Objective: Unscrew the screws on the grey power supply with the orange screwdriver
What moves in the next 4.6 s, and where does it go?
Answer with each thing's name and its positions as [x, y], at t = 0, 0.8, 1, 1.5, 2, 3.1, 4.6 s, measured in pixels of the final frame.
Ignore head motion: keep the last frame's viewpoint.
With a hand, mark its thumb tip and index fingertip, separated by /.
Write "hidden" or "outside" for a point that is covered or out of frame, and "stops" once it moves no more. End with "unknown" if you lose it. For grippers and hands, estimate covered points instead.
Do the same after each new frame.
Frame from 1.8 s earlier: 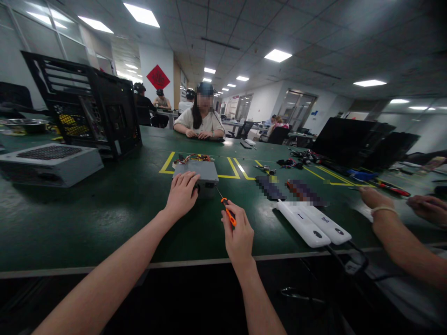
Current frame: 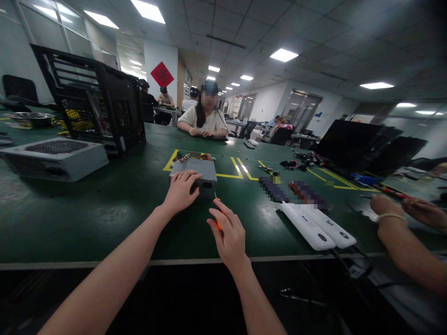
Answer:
right hand: [212, 222]/[209, 211] [218, 219]/[217, 215] [217, 221]/[215, 216] [222, 217]/[224, 206] [218, 220]/[211, 209] [213, 225]/[210, 206] [210, 224]/[219, 216]

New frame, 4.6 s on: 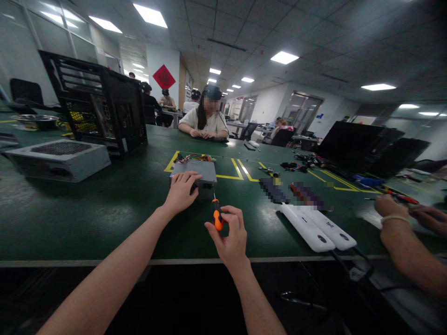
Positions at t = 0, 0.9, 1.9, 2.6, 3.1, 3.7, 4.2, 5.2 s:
right hand: [209, 224]/[218, 217] [207, 228]/[207, 214] [206, 229]/[207, 213] [208, 229]/[205, 210] [211, 227]/[209, 210] [207, 229]/[208, 214] [218, 209]/[220, 201] [219, 214]/[217, 205]

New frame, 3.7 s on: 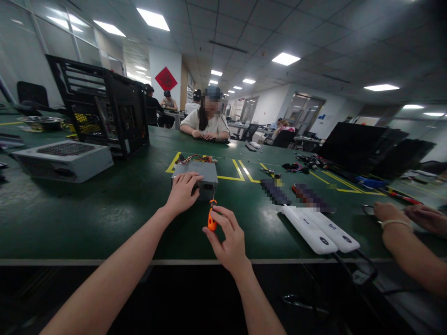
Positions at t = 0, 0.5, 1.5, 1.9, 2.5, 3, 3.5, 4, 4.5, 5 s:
orange and black screwdriver: [213, 208] [222, 202] [220, 202] [220, 200] [218, 203] [219, 202] [215, 202] [225, 201] [226, 204] [222, 205]
right hand: [209, 230]/[209, 215] [219, 210]/[221, 202] [220, 215]/[219, 206] [216, 209]/[219, 200] [218, 216]/[216, 206] [219, 217]/[213, 205] [218, 217]/[211, 206] [225, 212]/[224, 204] [224, 213]/[224, 206] [220, 217]/[215, 211]

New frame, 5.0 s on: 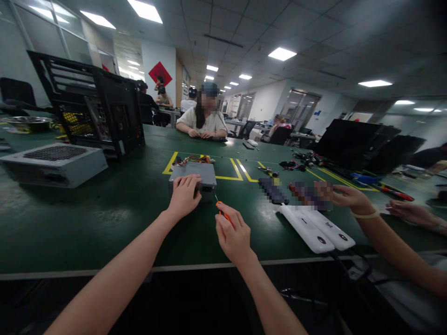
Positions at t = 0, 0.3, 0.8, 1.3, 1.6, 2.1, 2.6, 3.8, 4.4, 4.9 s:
right hand: [220, 222]/[215, 217] [220, 222]/[212, 216] [222, 222]/[215, 215] [223, 221]/[219, 213] [224, 219]/[219, 212] [218, 213]/[222, 207] [221, 214]/[223, 208] [218, 216]/[219, 210] [218, 221]/[215, 210] [218, 221]/[214, 211]

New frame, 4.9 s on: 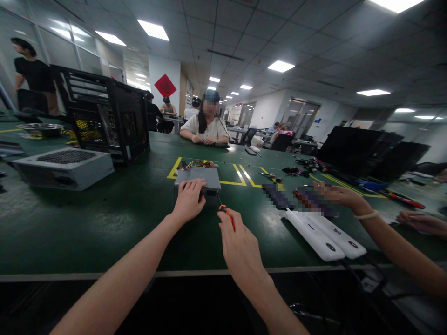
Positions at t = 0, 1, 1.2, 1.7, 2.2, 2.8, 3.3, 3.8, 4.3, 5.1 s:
right hand: [225, 225]/[219, 214] [224, 224]/[217, 214] [223, 222]/[226, 214] [227, 228]/[224, 213] [228, 229]/[222, 215] [227, 222]/[225, 213] [226, 223]/[226, 212] [225, 226]/[225, 212] [227, 229]/[225, 212] [224, 221]/[231, 219]

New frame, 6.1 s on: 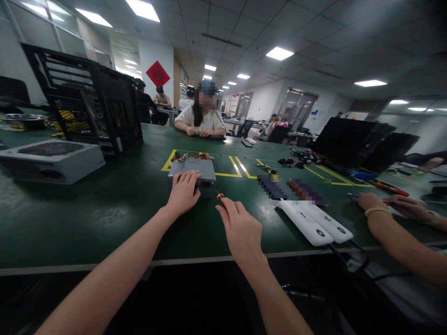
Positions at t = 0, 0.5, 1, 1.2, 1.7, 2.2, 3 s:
orange and black screwdriver: [221, 199] [222, 198] [221, 200] [220, 201] [220, 203] [225, 207] [233, 192]
left hand: [197, 188]/[202, 177] [197, 188]/[202, 177] [198, 188]/[202, 177] [201, 188]/[202, 177] [203, 188]/[204, 174] [210, 186]/[206, 176] [209, 185]/[206, 176]
right hand: [220, 207]/[222, 201] [222, 206]/[222, 200] [219, 210]/[221, 205] [220, 214]/[218, 204] [222, 215]/[221, 207] [226, 212]/[227, 208] [234, 190]/[230, 191]

